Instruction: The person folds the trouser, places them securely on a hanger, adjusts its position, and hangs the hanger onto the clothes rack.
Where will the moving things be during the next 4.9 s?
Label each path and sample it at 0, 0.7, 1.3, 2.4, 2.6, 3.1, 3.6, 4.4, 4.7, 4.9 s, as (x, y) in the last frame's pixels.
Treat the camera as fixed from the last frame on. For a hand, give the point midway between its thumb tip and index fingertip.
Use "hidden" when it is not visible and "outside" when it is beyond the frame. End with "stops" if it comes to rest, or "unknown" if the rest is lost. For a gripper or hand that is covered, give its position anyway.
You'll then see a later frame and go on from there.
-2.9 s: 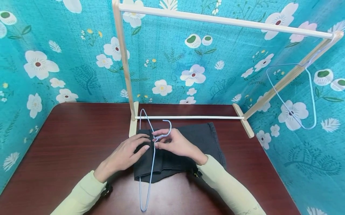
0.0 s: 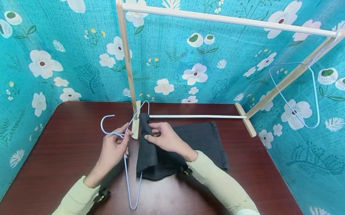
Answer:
dark grey trousers: (175, 156) (170, 151) (171, 149) (168, 139) (168, 140) (164, 138) (157, 140) (167, 134) (168, 140) (168, 142)
light blue wire hanger: (126, 155) (126, 153) (129, 152) (123, 152) (123, 152) (127, 154) (129, 153) (119, 152) stops
right hand: (147, 132) (150, 119) (151, 116) (189, 126) (190, 128) (172, 119) (152, 111) (191, 117) (195, 129) (195, 134)

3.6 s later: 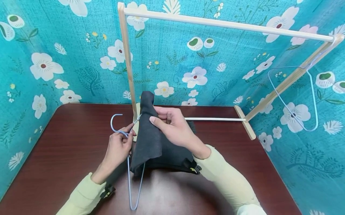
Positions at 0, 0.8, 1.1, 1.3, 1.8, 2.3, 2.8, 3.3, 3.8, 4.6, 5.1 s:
dark grey trousers: (157, 142) (168, 135) (168, 142) (168, 145) (168, 144) (171, 145) (171, 145) (171, 145) (171, 145) (171, 145) (179, 138)
light blue wire hanger: (129, 155) (118, 155) (120, 155) (120, 155) (121, 155) (121, 155) (125, 155) (131, 153) (141, 150) (149, 149) (152, 148)
left hand: (137, 135) (127, 131) (128, 131) (129, 131) (131, 129) (130, 128) (133, 128) (140, 129) (148, 129) (128, 102) (131, 83)
right hand: (152, 113) (191, 119) (195, 131) (195, 136) (193, 139) (185, 148) (185, 147) (167, 147) (144, 151) (147, 145) (150, 141)

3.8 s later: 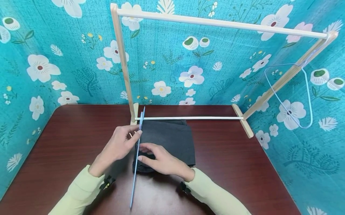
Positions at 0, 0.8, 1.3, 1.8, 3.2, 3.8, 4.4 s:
dark grey trousers: (166, 142) (166, 142) (170, 137) (162, 147) (172, 99) (168, 99) hidden
light blue wire hanger: (138, 149) (146, 149) (149, 147) (162, 137) (195, 76) (192, 71) hidden
left hand: (144, 129) (125, 102) (127, 83) stops
right hand: (142, 151) (144, 145) (146, 141) (158, 124) (192, 55) (190, 49) unknown

